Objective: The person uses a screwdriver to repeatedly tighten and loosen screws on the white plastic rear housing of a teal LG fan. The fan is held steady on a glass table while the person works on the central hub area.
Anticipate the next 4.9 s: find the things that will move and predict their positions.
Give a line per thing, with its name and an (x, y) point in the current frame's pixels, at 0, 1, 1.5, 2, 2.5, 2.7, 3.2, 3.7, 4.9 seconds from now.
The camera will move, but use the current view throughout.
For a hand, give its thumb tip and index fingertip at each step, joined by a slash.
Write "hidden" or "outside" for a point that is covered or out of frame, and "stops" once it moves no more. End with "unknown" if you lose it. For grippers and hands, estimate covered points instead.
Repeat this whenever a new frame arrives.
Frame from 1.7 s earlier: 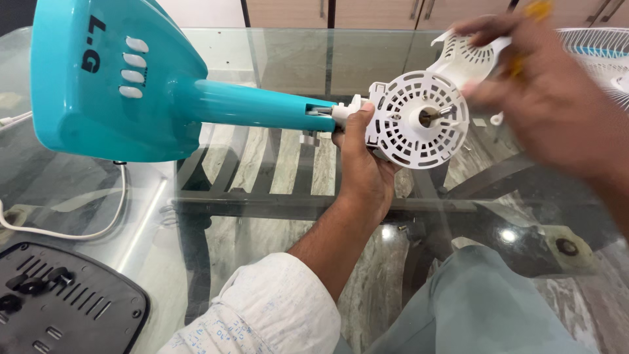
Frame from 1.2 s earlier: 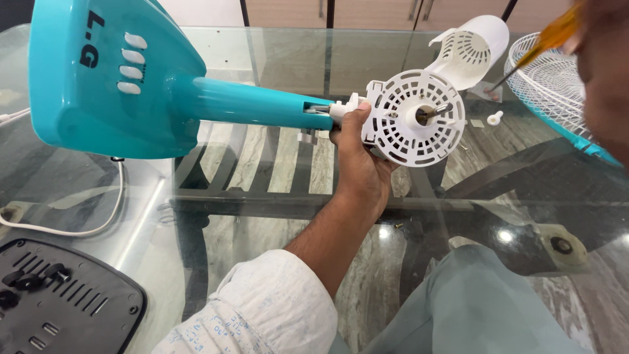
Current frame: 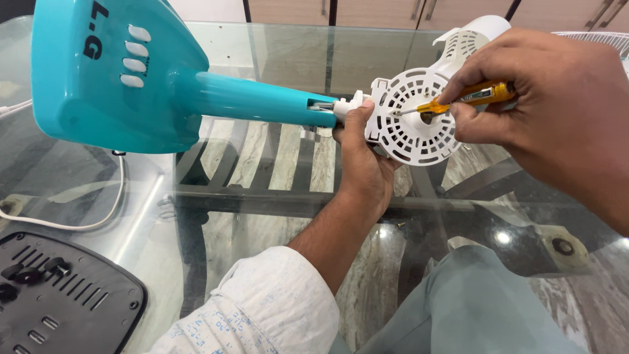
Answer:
yellow-handled screwdriver: (462, 98) (434, 80) (442, 75) (438, 76) (443, 82) (448, 89) (441, 88) (445, 86) (441, 97)
left hand: (366, 103)/(361, 104) (363, 100)/(371, 99) (363, 103)/(374, 102) stops
right hand: (458, 115)/(458, 90) (444, 78)/(432, 40) (437, 74)/(449, 42) (441, 90)/(465, 43) (458, 84)/(483, 59) (451, 92)/(500, 64) (446, 97)/(490, 62) (455, 92)/(499, 65) (434, 116)/(452, 65)

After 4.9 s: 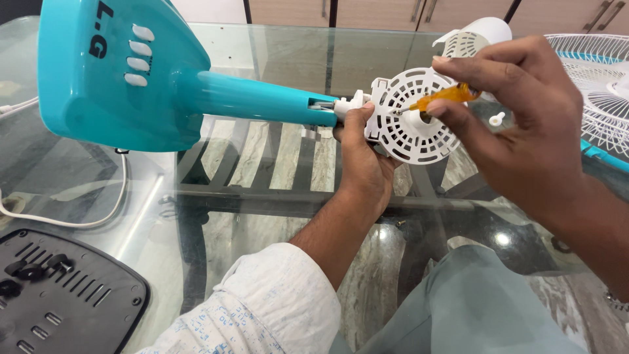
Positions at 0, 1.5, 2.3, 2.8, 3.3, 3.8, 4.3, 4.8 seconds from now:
teal table fan with white motor housing: (219, 94) (232, 92) (242, 85) (233, 92) (228, 93) (221, 91) (216, 100) (228, 86)
yellow-handled screwdriver: (439, 97) (487, 136) (455, 145) (461, 144) (411, 222) (496, 137) (483, 129) (495, 125)
small metal screw: (394, 111) (378, 110) (378, 113) (373, 113) (375, 110) (375, 107) (375, 104) (376, 101)
left hand: (365, 107)/(377, 101) (376, 117)/(381, 99) (388, 120)/(381, 102) (385, 120)/(371, 100) (387, 114)/(378, 102) (389, 110)/(355, 102) (397, 117)/(365, 109) (407, 136)/(358, 103)
right hand: (433, 117)/(449, 66) (439, 176)/(468, 85) (401, 173)/(448, 98) (410, 178)/(454, 89) (401, 239)/(386, 221) (470, 145)/(453, 129) (455, 128)/(443, 130) (465, 113)/(455, 124)

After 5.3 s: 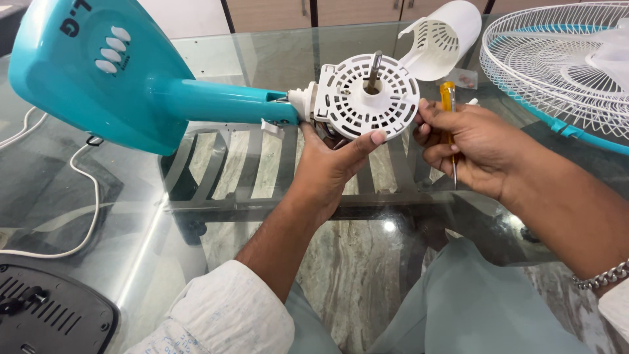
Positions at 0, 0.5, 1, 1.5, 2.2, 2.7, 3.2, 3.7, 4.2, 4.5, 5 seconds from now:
teal table fan with white motor housing: (197, 100) (210, 87) (192, 91) (193, 105) (184, 120) (193, 115) (194, 113) (199, 106) (188, 113) stops
yellow-handled screwdriver: (450, 113) (445, 112) (450, 112) (452, 113) (471, 95) (468, 46) (481, 50) (474, 48) (473, 66) (489, 85) (461, 92)
small metal screw: hidden hidden hidden hidden hidden hidden hidden hidden hidden (436, 73) (416, 90)
small metal screw: (343, 97) (335, 93) (342, 96) (347, 94) (358, 101) (366, 106) (367, 110) (365, 109) (360, 104) stops
left hand: (377, 138)/(329, 101) (359, 129)/(318, 97) (367, 132)/(317, 96) (346, 116)/(313, 111) (321, 100)/(348, 113) (312, 100)/(350, 106) (315, 103)/(352, 112) (312, 100)/(348, 105) (307, 101)/(340, 104) (307, 102)/(335, 107) (307, 102)/(337, 109)
right hand: (424, 104)/(418, 113) (418, 107)/(412, 121) (419, 106)/(409, 114) (418, 108)/(410, 115) (459, 72)/(445, 77) (453, 30)/(440, 31) (468, 31)/(452, 32) (456, 32)/(446, 28) (444, 50)/(437, 56) (440, 77)/(440, 75) (422, 91)/(420, 80)

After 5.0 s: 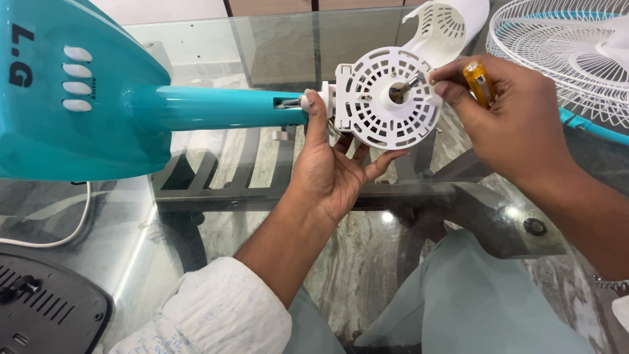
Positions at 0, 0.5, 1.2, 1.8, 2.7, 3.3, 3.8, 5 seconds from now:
yellow-handled screwdriver: (481, 87) (444, 124) (433, 123) (441, 117) (435, 123) (438, 113) (429, 114) (470, 84)
small metal screw: (431, 85) (398, 128) (395, 123) hidden hidden hidden hidden hidden
left hand: (311, 96)/(342, 102) (311, 99)/(352, 101) (312, 99)/(354, 101) (316, 97)/(358, 98) (315, 98)/(358, 99) (312, 97)/(359, 97) (322, 98)/(360, 99) (324, 100)/(355, 103)
right hand: (437, 86)/(435, 73) (404, 138)/(408, 120) (405, 139)/(401, 114) (407, 134)/(407, 122) (409, 132)/(406, 113) (410, 134)/(411, 114) (401, 128)/(410, 105) (455, 74)/(437, 71)

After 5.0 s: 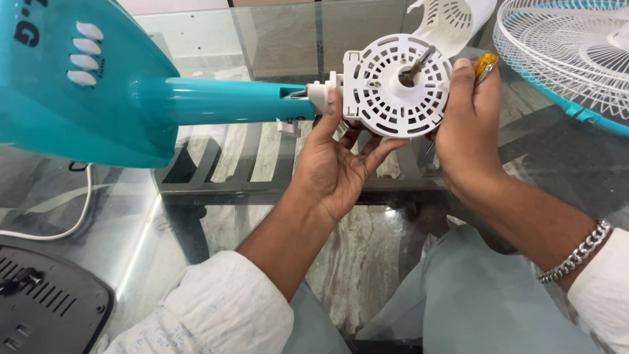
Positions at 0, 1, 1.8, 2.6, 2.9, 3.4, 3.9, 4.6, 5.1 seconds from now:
yellow-handled screwdriver: (483, 73) (481, 84) (509, 71) (449, 113) (441, 101) (447, 93) (443, 102) (530, 61) (497, 114)
small metal screw: hidden hidden (469, 68) (397, 116) hidden hidden hidden (398, 116) (398, 115)
left hand: (329, 88)/(361, 93) (315, 88)/(348, 94) (308, 85)/(339, 93) stops
right hand: (466, 62)/(448, 59) (466, 77)/(456, 65) (481, 57)/(472, 65) (409, 121)/(424, 95) (405, 121)/(445, 90) (413, 116)/(428, 90) (403, 118)/(419, 90) (492, 72)/(493, 78) (464, 121)/(474, 107)

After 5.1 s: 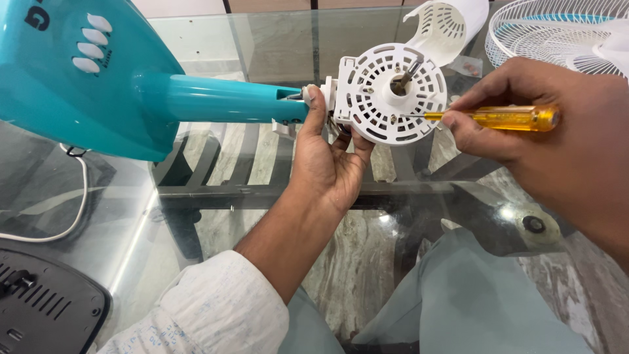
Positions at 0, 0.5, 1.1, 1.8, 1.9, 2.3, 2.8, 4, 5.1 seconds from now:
yellow-handled screwdriver: (486, 117) (474, 118) (452, 80) (472, 89) (470, 89) (472, 86) (466, 98) (465, 100) (471, 104)
right hand: (455, 123)/(465, 110) (442, 127)/(449, 109) (434, 96)/(454, 88) (453, 99)/(473, 92) (451, 99)/(470, 92) (449, 95)/(471, 88) (447, 106)/(468, 100) (441, 109)/(462, 108) (449, 104)/(472, 100)

